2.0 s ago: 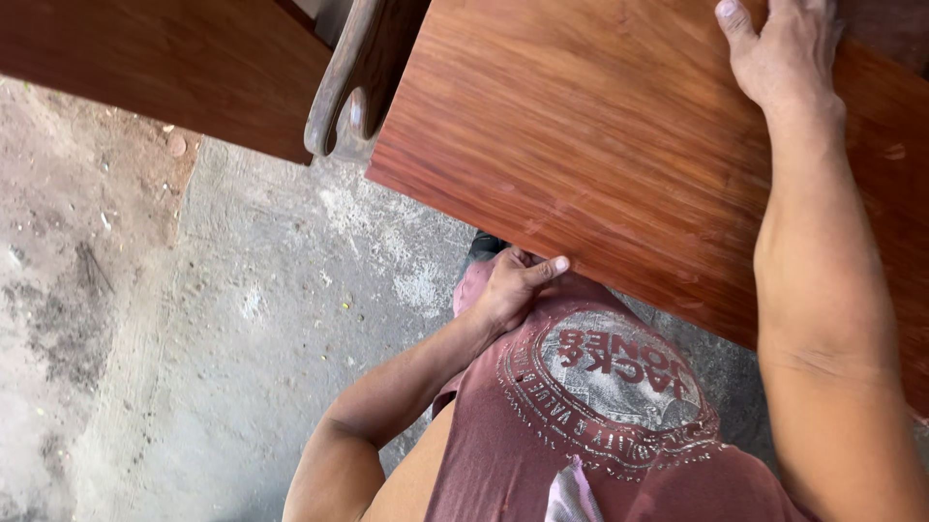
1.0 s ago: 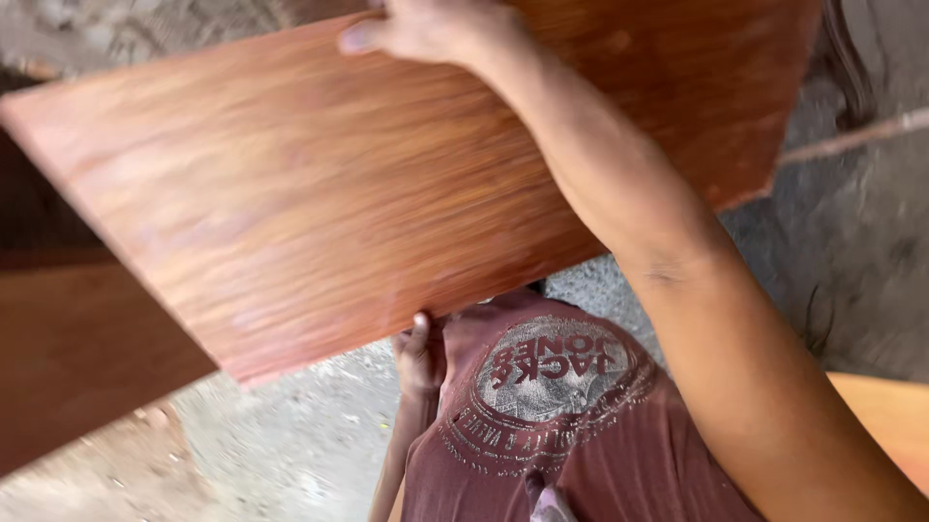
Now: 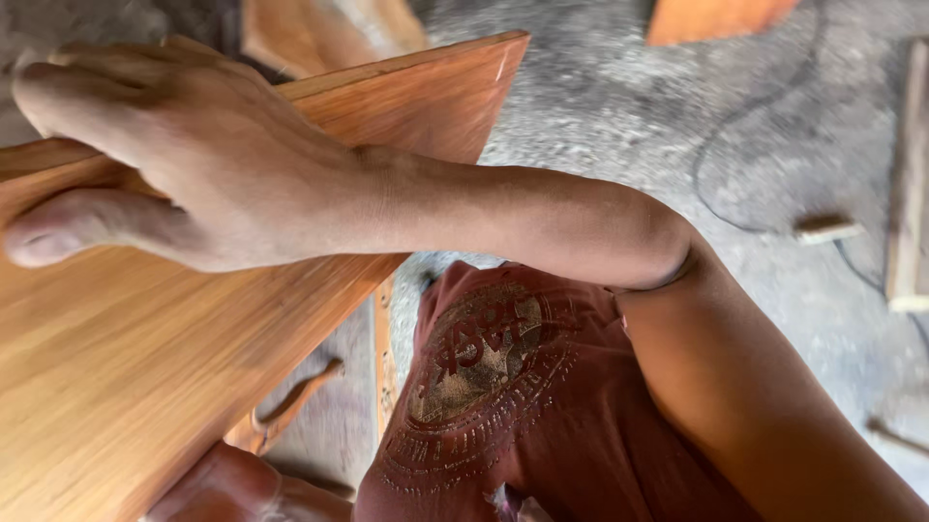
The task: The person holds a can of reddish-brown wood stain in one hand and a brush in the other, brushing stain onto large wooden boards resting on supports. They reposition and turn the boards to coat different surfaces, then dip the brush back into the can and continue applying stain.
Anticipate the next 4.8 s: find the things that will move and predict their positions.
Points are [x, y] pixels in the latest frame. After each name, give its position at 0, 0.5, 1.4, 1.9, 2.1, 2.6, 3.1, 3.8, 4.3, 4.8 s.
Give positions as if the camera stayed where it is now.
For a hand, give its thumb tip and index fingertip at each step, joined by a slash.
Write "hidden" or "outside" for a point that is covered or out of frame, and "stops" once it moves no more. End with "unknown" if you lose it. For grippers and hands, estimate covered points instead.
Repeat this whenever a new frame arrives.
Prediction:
reddish-brown wooden board: [189, 312] outside [648, 29] [693, 34] [701, 1] outside stops
left hand: outside/[56, 438] [310, 54]/outside outside outside outside outside [632, 87]/[607, 88] [581, 333]/[563, 316] [523, 459]/[505, 482] outside
right hand: [72, 261]/[66, 149] outside outside outside outside outside outside [523, 176]/[497, 185] [487, 429]/[470, 452] outside

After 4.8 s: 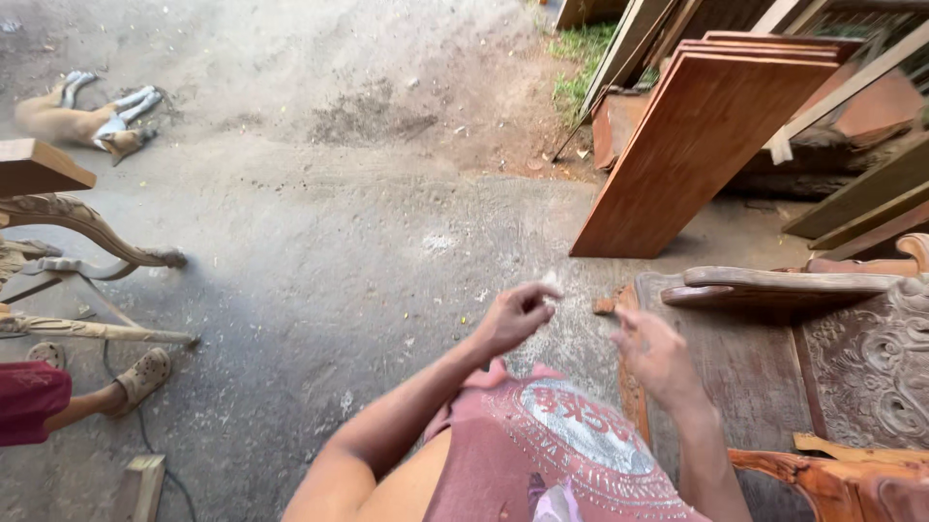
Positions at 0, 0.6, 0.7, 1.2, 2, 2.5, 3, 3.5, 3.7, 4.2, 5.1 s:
reddish-brown wooden board: [694, 157] [694, 157] [694, 157] [709, 115] [701, 166] [698, 189] [726, 178] [699, 200] [694, 193] [678, 222] outside
left hand: [549, 311]/[556, 302] [576, 163]/[574, 172] [595, 151]/[592, 150] [627, 127]/[621, 126] [630, 122]/[624, 124] [629, 134]/[625, 137] [597, 173]/[597, 174] [542, 209]/[547, 213] [558, 204]/[558, 226] [526, 235]/[525, 234] [613, 422]/[624, 405]
right hand: [611, 334]/[620, 307] [687, 79]/[713, 43] [684, 61]/[715, 18] [668, 86]/[705, 30] [723, 117]/[748, 112] [735, 147]/[739, 163] [736, 156]/[738, 163] [720, 195]/[740, 201] [733, 190]/[745, 185] [782, 273]/[776, 253] outside

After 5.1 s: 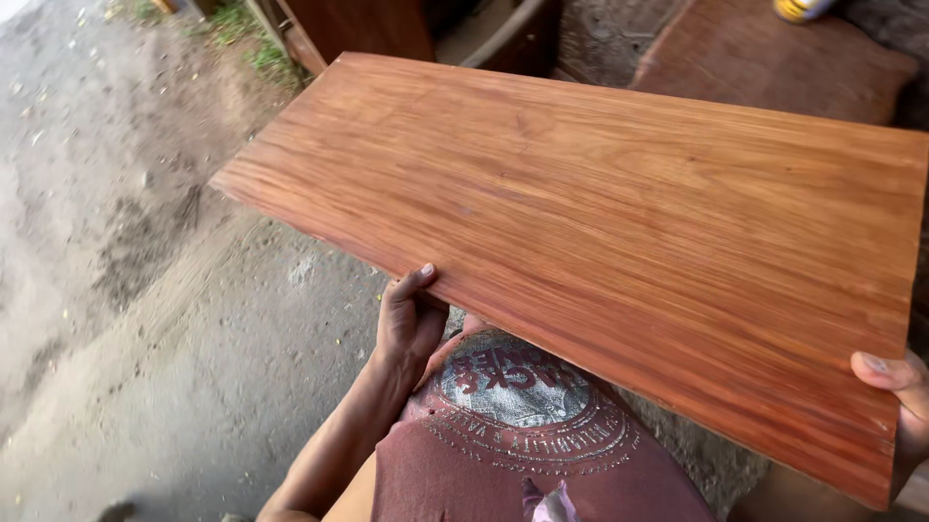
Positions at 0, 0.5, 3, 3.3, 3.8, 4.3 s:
reddish-brown wooden board: [595, 225] [744, 193] [753, 148] stops
open yellow can of wood stain: [801, 7] hidden [844, 10] [767, 116] [750, 148] [703, 125]
thin knife-like applicator: hidden hidden outside [720, 128] [852, 166] [722, 151]
left hand: [428, 270]/[433, 250] [638, 213]/[639, 200] [667, 244]/[698, 188] [705, 213]/[677, 129] [706, 198]/[716, 130] [660, 178]/[686, 109]
right hand: [875, 364]/[800, 335] outside [804, 12]/outside [715, 151]/[773, 88] [890, 194]/[883, 176] [731, 151]/[730, 154]

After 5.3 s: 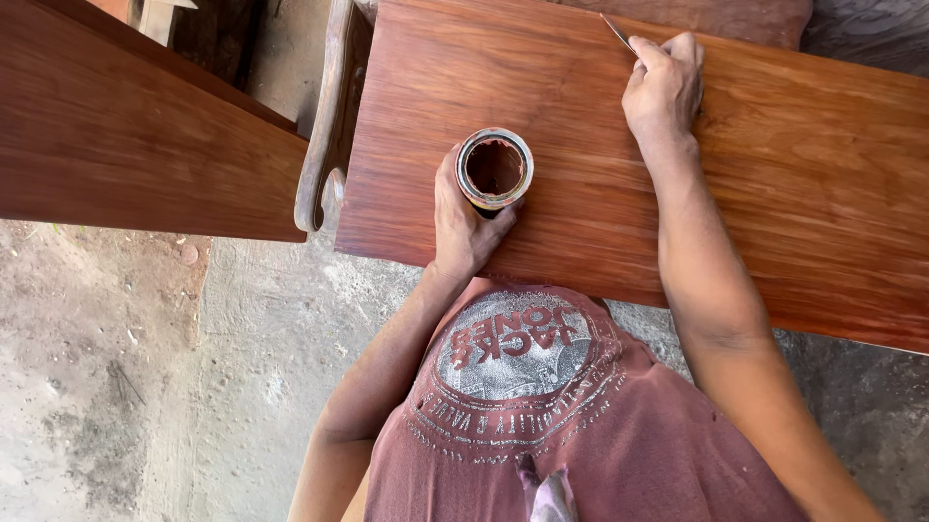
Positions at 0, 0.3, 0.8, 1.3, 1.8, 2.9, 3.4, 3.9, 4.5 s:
open yellow can of wood stain: [493, 173] [493, 174] [494, 174] [494, 173] hidden [494, 173] [494, 172] [501, 182] [516, 195]
thin knife-like applicator: [623, 38] [632, 42] [614, 37] [616, 30] [603, 34] [580, 28] [577, 21] [602, 80] [577, 203]
right hand: [644, 64]/[634, 41] [645, 72]/[639, 43] [626, 59]/[618, 37] [635, 57]/[624, 26] [617, 60]/[612, 36] [597, 56]/[593, 36] [589, 46]/[586, 25] [631, 104]/[611, 85] [606, 214]/[599, 200]

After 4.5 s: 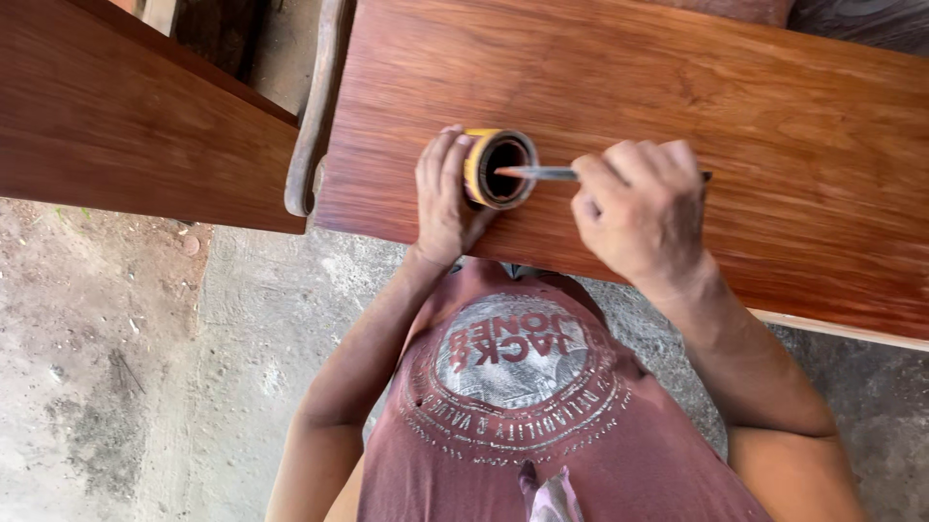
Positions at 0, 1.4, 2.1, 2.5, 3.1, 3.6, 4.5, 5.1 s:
open yellow can of wood stain: [496, 170] [518, 58] [524, 54] [524, 54] [522, 52] stops
thin knife-like applicator: [555, 173] [646, 26] [648, 27] [625, 30] [601, 20] [693, 49] [631, 45] [668, 60]
left hand: [506, 194]/[464, 138] [552, 90]/[486, 42] [557, 87]/[495, 36] [559, 86]/[495, 35] [553, 87]/[490, 34] stops
right hand: [584, 184]/[576, 169] [672, 47]/[658, 30] [659, 46]/[651, 29] [651, 46]/[639, 32] [620, 35]/[608, 18] [717, 72]/[705, 57] [655, 58]/[647, 41] [695, 79]/[684, 64]

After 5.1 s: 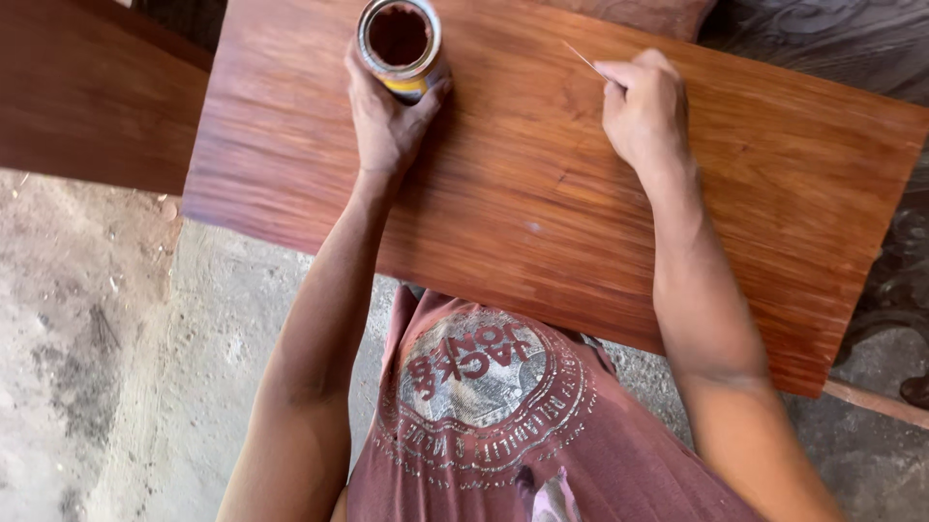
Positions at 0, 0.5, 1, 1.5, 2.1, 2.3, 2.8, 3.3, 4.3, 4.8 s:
open yellow can of wood stain: [402, 46] [398, 50] [398, 48] [398, 48] [398, 46] [399, 51] [397, 47] [406, 32] [551, 64] [548, 72]
thin knife-like applicator: [586, 61] [675, 84] [660, 69] [712, 73] [700, 69] [696, 68] [586, 204] [686, 343] [767, 146] [753, 107]
left hand: [445, 82]/[372, 21] [444, 87]/[369, 29] [443, 85]/[367, 29] [443, 86]/[369, 31] [446, 85]/[372, 31] [445, 87]/[371, 32] [441, 85]/[369, 27] [450, 74]/[385, 16] [582, 109]/[530, 54] [584, 116]/[528, 64]
right hand: [616, 84]/[603, 66] [687, 116]/[683, 90] [669, 101]/[667, 82] [708, 105]/[707, 83] [698, 92]/[694, 70] [709, 104]/[709, 86] [602, 224]/[598, 210] [684, 370]/[689, 347] [782, 170]/[781, 149] [771, 135]/[766, 115]

